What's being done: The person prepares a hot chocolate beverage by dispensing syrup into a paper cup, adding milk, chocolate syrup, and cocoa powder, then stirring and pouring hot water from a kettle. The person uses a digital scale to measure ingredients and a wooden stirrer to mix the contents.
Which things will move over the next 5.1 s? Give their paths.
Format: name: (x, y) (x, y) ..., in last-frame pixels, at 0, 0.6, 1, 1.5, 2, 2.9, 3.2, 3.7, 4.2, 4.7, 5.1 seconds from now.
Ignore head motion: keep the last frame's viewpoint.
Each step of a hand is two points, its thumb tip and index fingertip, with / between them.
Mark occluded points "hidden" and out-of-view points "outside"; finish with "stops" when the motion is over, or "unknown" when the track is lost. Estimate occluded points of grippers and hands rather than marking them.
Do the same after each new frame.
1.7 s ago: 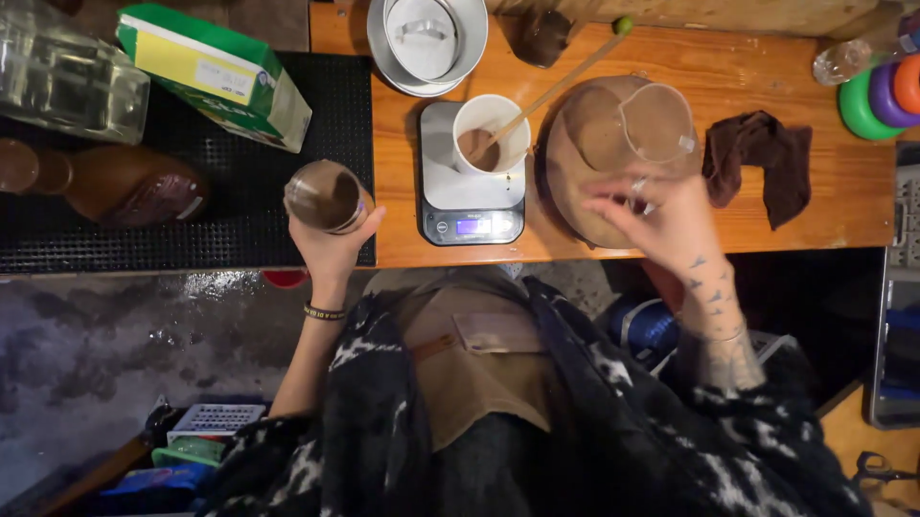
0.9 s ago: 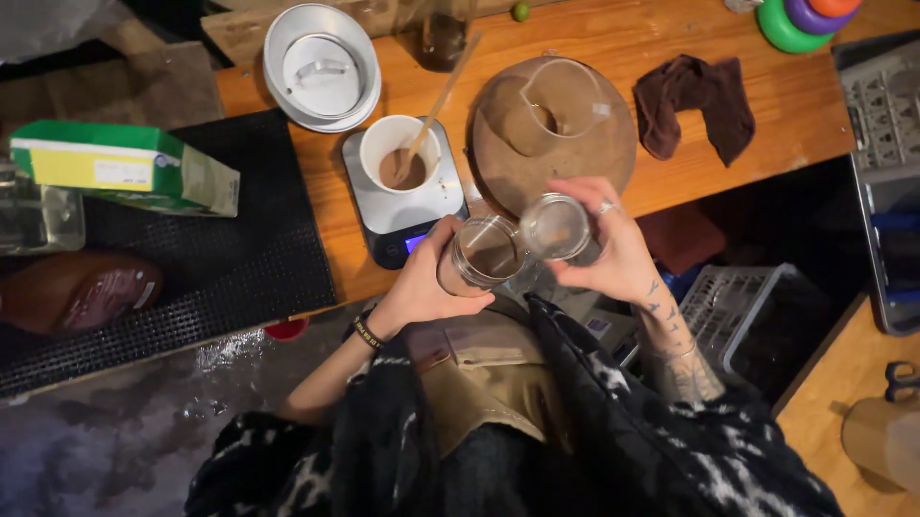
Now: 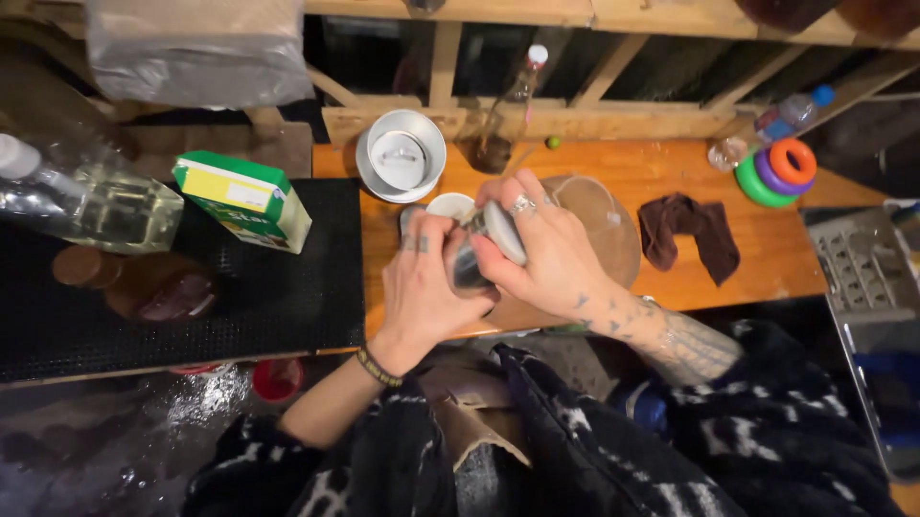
metal cocoa shaker jar: (469, 258) (459, 93) outside outside hidden hidden hidden hidden hidden hidden hidden
round shaker lid with translucent cap: (502, 233) (550, 58) outside outside hidden hidden hidden hidden hidden hidden hidden
white paper cup: (451, 208) (451, 208) (451, 208) (451, 208) (451, 208) (456, 229) (459, 233) (441, 273) (424, 335) (369, 357) (226, 396)
long wooden stirrer: (494, 186) (494, 186) (494, 186) (494, 186) (494, 186) (458, 195) (448, 199) (465, 275) (466, 344) (408, 381) (185, 440)
left hand: (497, 291)/(457, 233) (445, 110)/(428, 41) outside outside (479, 66)/(410, 0) (484, 254)/(439, 215) (486, 255)/(441, 218) (475, 286)/(425, 254) (440, 327)/(396, 322) (388, 347)/(334, 347) (265, 390)/(202, 378)
right hand: (474, 249)/(477, 203) (525, 40)/(511, 4) outside outside unknown

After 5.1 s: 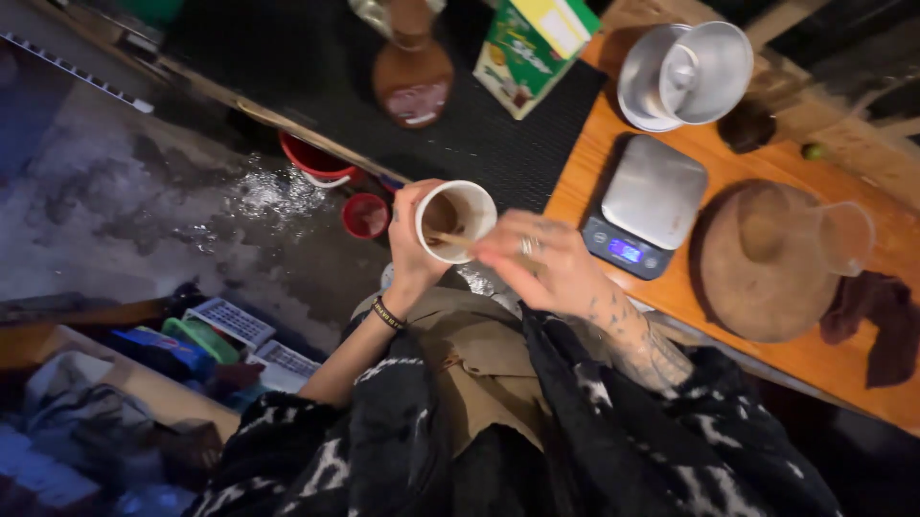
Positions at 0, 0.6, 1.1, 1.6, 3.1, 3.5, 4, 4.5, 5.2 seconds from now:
white paper cup: (456, 221) (296, 178) (276, 129) (155, 12) outside outside (171, 30) (144, 9) (139, 11)
long wooden stirrer: (474, 246) (326, 207) (286, 140) (124, 48) outside outside outside outside outside
left hand: (476, 235)/(435, 192) (329, 195)/(278, 145) (313, 130)/(245, 93) (162, 9)/outside (163, 16)/outside (167, 20)/outside (189, 67)/outside (168, 37)/outside (169, 43)/outside
right hand: (489, 244)/(479, 247) (315, 216)/(311, 222) (272, 158)/(261, 165) (80, 33)/(85, 39) outside outside outside outside outside

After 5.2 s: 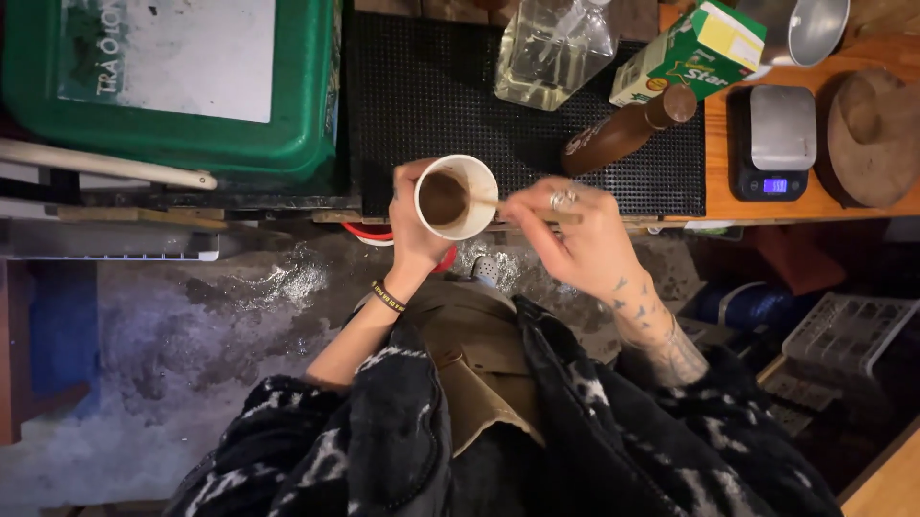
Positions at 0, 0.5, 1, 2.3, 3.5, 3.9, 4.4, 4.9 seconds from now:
right hand: (510, 203)/(498, 211) (506, 204)/(491, 213) (519, 212)/(506, 224) (531, 189)/(514, 209) (521, 203)/(509, 215) (511, 201)/(500, 217) (521, 196)/(507, 203) (519, 202)/(507, 205)

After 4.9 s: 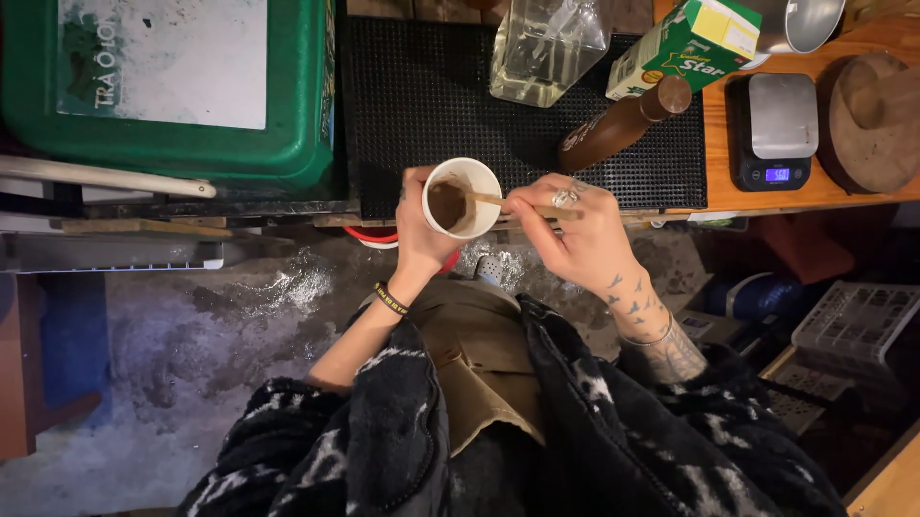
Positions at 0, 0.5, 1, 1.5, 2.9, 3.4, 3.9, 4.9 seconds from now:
white paper cup: (461, 198) (462, 201) (443, 205) (448, 211) (455, 213) (466, 216) (458, 211) (469, 211)
long wooden stirrer: (517, 205) (522, 204) (480, 236) (491, 265) (488, 262) (496, 261) (515, 217) (495, 247)
left hand: (481, 218)/(441, 173) (477, 216)/(440, 176) (470, 218)/(418, 176) (473, 215)/(429, 181) (472, 208)/(429, 185) (487, 218)/(445, 188) (479, 213)/(445, 181) (481, 229)/(457, 183)
right hand: (514, 199)/(502, 202) (518, 197)/(511, 208) (490, 258)/(488, 273) (491, 262)/(491, 285) (496, 259)/(499, 283) (495, 244)/(508, 282) (533, 200)/(522, 257) (487, 220)/(506, 272)

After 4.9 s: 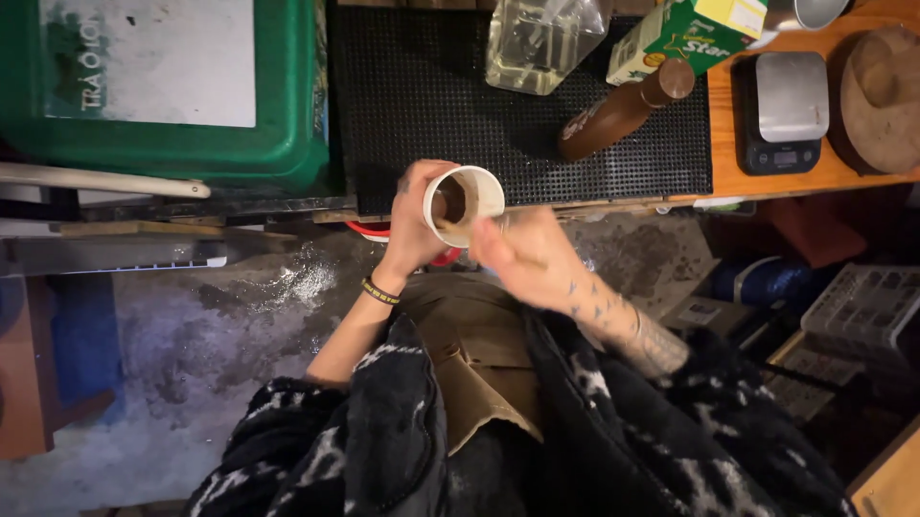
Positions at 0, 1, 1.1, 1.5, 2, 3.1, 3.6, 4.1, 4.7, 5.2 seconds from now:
white paper cup: (464, 205) (446, 204) (434, 201) (449, 203) (457, 201) (439, 208) (441, 215) (444, 209) (472, 218) (469, 210)
long wooden stirrer: (489, 244) (481, 255) (496, 227) (498, 239) (506, 239) (493, 246) (495, 240) (500, 237) (508, 226) (543, 207)
left hand: (478, 223)/(451, 177) (465, 211)/(422, 169) (460, 205)/(418, 168) (465, 202)/(437, 162) (468, 209)/(448, 169) (468, 215)/(421, 174) (471, 218)/(420, 178) (472, 211)/(422, 177) (482, 253)/(469, 188) (480, 252)/(462, 185)
right hand: (480, 216)/(501, 268) (495, 240)/(495, 288) (500, 237)/(499, 279) (506, 218)/(507, 271) (520, 201)/(513, 263) (518, 242)/(517, 289) (509, 239)/(498, 279) (510, 238)/(493, 267) (521, 193)/(517, 255) (566, 173)/(561, 242)

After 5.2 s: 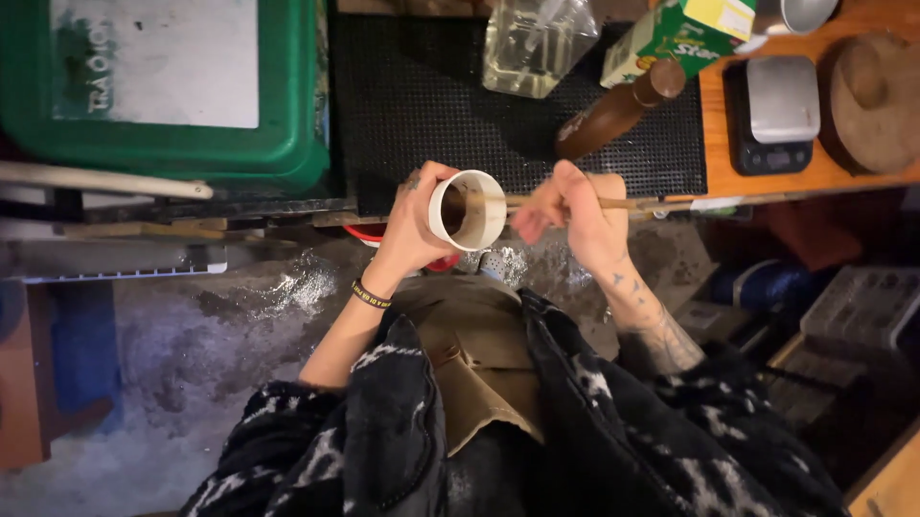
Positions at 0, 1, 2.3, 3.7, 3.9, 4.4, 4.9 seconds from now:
white paper cup: (467, 210) (437, 200) (440, 198) (430, 147) (436, 137) (439, 130) (439, 130)
long wooden stirrer: (539, 201) (484, 223) (473, 238) (466, 123) (464, 138) (470, 114) (481, 124)
left hand: (478, 250)/(460, 185) (460, 205)/(414, 169) (464, 200)/(420, 161) (472, 164)/(409, 118) (463, 184)/(410, 104) unknown
right hand: (561, 167)/(557, 236) (506, 213)/(500, 268) (487, 233)/(485, 262) (460, 98)/(473, 148) (452, 116)/(466, 162) (466, 80)/(476, 137) (475, 89)/(478, 144)

